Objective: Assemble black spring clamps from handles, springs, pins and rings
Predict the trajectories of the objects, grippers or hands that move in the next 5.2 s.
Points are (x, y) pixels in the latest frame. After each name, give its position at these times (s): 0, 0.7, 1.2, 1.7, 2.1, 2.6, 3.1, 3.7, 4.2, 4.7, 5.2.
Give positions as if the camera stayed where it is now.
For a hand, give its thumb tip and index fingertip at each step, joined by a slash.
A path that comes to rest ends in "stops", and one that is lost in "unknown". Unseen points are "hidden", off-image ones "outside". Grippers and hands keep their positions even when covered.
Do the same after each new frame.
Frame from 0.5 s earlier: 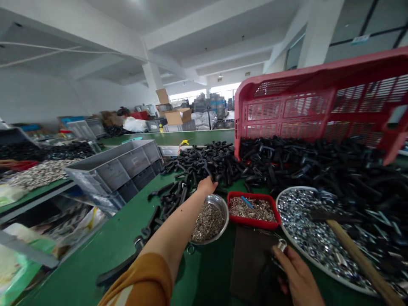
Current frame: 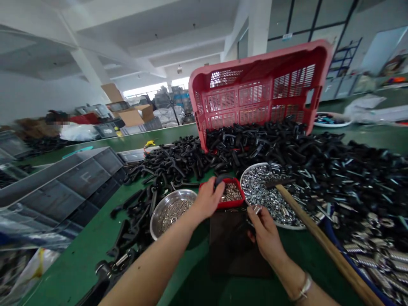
black clamp body with spring: (245, 227) (237, 239) (236, 245) (234, 246) (235, 252) (236, 237) (238, 236) (234, 241) stops
black plastic handle: (220, 180) (221, 235) (223, 253) (224, 252) (228, 257) (224, 228) (218, 220) (216, 226) (216, 226) (216, 226) hidden
left hand: (222, 182)/(222, 185) (217, 214)/(223, 220) (224, 222)/(230, 231) (224, 225)/(227, 239) (230, 230)/(232, 246) (254, 260)/(226, 212) (250, 260)/(230, 215) (219, 198)/(218, 195) (219, 196)/(218, 196) (226, 215)/(227, 216) (233, 224)/(230, 225)
right hand: (250, 210)/(251, 214) (236, 227)/(236, 223) (234, 236)/(234, 231) (231, 243)/(229, 244) (231, 246)/(228, 249) (234, 221)/(229, 219) (230, 191)/(232, 190) (229, 188)/(228, 189) (247, 219)/(247, 222) (246, 221)/(245, 223) (248, 228)/(242, 218)

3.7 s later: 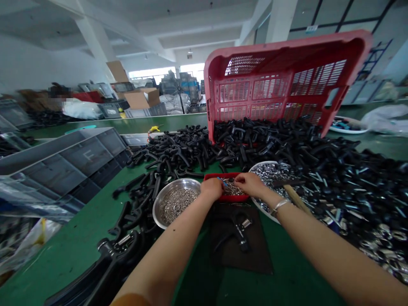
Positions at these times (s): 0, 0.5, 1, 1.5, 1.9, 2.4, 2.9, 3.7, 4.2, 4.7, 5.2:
black clamp body with spring: (237, 234) (237, 234) (237, 234) (240, 234) (239, 234) (241, 239) (239, 232) (239, 226) (237, 224) (234, 225) (230, 225)
black plastic handle: (224, 216) (224, 216) (224, 216) hidden hidden hidden (227, 231) hidden hidden hidden hidden
small blue-handled tool: (225, 183) (225, 183) (225, 183) (225, 183) (225, 183) (225, 183) (225, 183) (225, 183) (220, 181) (243, 190) (252, 208)
left hand: (224, 191)/(224, 188) (225, 189)/(224, 189) (232, 208)/(233, 210) (238, 218)/(234, 218) (250, 247)/(237, 222) (244, 253)/(236, 220) (242, 216)/(232, 228) (229, 211)/(224, 203) stops
right hand: (236, 182)/(235, 183) (253, 215)/(253, 218) (251, 217)/(249, 218) (254, 224)/(247, 214) (265, 231)/(257, 215) (290, 230)/(281, 215) (253, 229)/(249, 225) (225, 185)/(226, 179) (221, 184)/(222, 179) (241, 190)/(242, 188) (243, 209)/(249, 207)

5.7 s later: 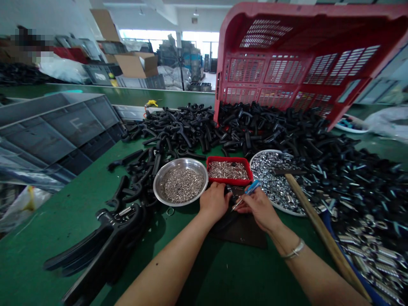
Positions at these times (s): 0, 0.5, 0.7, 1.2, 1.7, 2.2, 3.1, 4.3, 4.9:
black clamp body with spring: (233, 208) (239, 207) (228, 218) (228, 218) (228, 218) (228, 218) (240, 207) (237, 208) (232, 209)
small blue-handled tool: (249, 190) (263, 179) (242, 160) (218, 166) stops
left hand: (231, 193)/(225, 186) (228, 189)/(226, 179) (201, 187)/(199, 185) (190, 182)/(191, 183) (192, 180)/(193, 179) (205, 176)/(207, 176) (230, 197)/(228, 197) (235, 193)/(234, 196) (227, 194)/(232, 191)
right hand: (241, 194)/(247, 191) (249, 177)/(253, 173) (240, 165)/(243, 161) (193, 181)/(194, 176) (207, 177)/(205, 179) (251, 193)/(249, 194) (251, 199)/(249, 201) (243, 196)/(242, 199) (240, 203)/(237, 203)

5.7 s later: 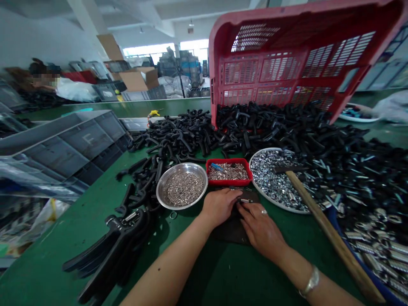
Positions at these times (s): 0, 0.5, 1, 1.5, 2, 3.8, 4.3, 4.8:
wooden-handled hammer: (322, 221) (322, 221) (322, 221) (337, 235) (337, 250) hidden hidden hidden
black clamp body with spring: (239, 208) (242, 209) (244, 211) (245, 213) (245, 211) (215, 231) (105, 238) (109, 238)
left hand: (236, 199)/(241, 193) (237, 202)/(246, 185) (231, 208)/(244, 195) (239, 228)/(242, 207) (235, 224)/(241, 207) (216, 248)/(207, 214) (97, 233)/(91, 234) (101, 230)/(117, 250)
right hand: (244, 219)/(236, 205) (247, 220)/(239, 207) (279, 214)/(275, 201) (328, 234)/(321, 217) (351, 300)/(353, 260) unknown

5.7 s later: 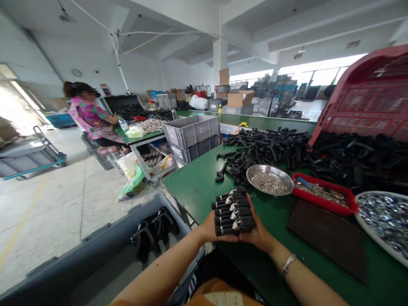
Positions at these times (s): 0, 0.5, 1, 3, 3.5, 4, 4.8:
black clamp body with spring: (231, 196) (230, 191) (138, 232) hidden hidden hidden hidden
stack of black spring clamps: (233, 216) (236, 205) (146, 242) hidden hidden hidden hidden
left hand: (238, 240)/(242, 224) (240, 232)/(244, 213) (131, 250)/(152, 241) unknown
right hand: (234, 236)/(243, 193) (238, 220)/(235, 208) (144, 239)/(153, 225) (406, 241)/(401, 234) outside outside outside

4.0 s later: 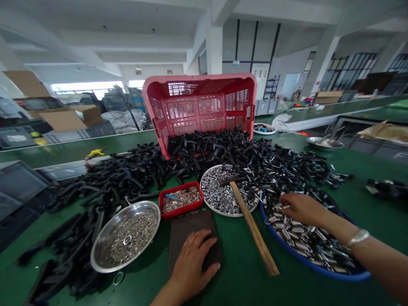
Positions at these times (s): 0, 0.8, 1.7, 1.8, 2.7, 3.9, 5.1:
silver coil spring: hidden (280, 204) (227, 215) (224, 216) (218, 220) hidden (202, 221)
small silver nut: hidden hidden (221, 215) (218, 218) (215, 222) hidden hidden
black plastic handle: hidden hidden hidden hidden hidden (183, 167) (195, 255)
left hand: (216, 264)/(217, 239) (229, 192)/(232, 192) (223, 216)/(222, 214) (220, 217)/(221, 215) (214, 222)/(213, 221) (181, 170)/(182, 165) (200, 225)/(207, 243)
right hand: (286, 207)/(279, 201) (281, 208)/(287, 212) (227, 209)/(225, 212) (222, 215)/(221, 214) (219, 214)/(222, 221) unknown

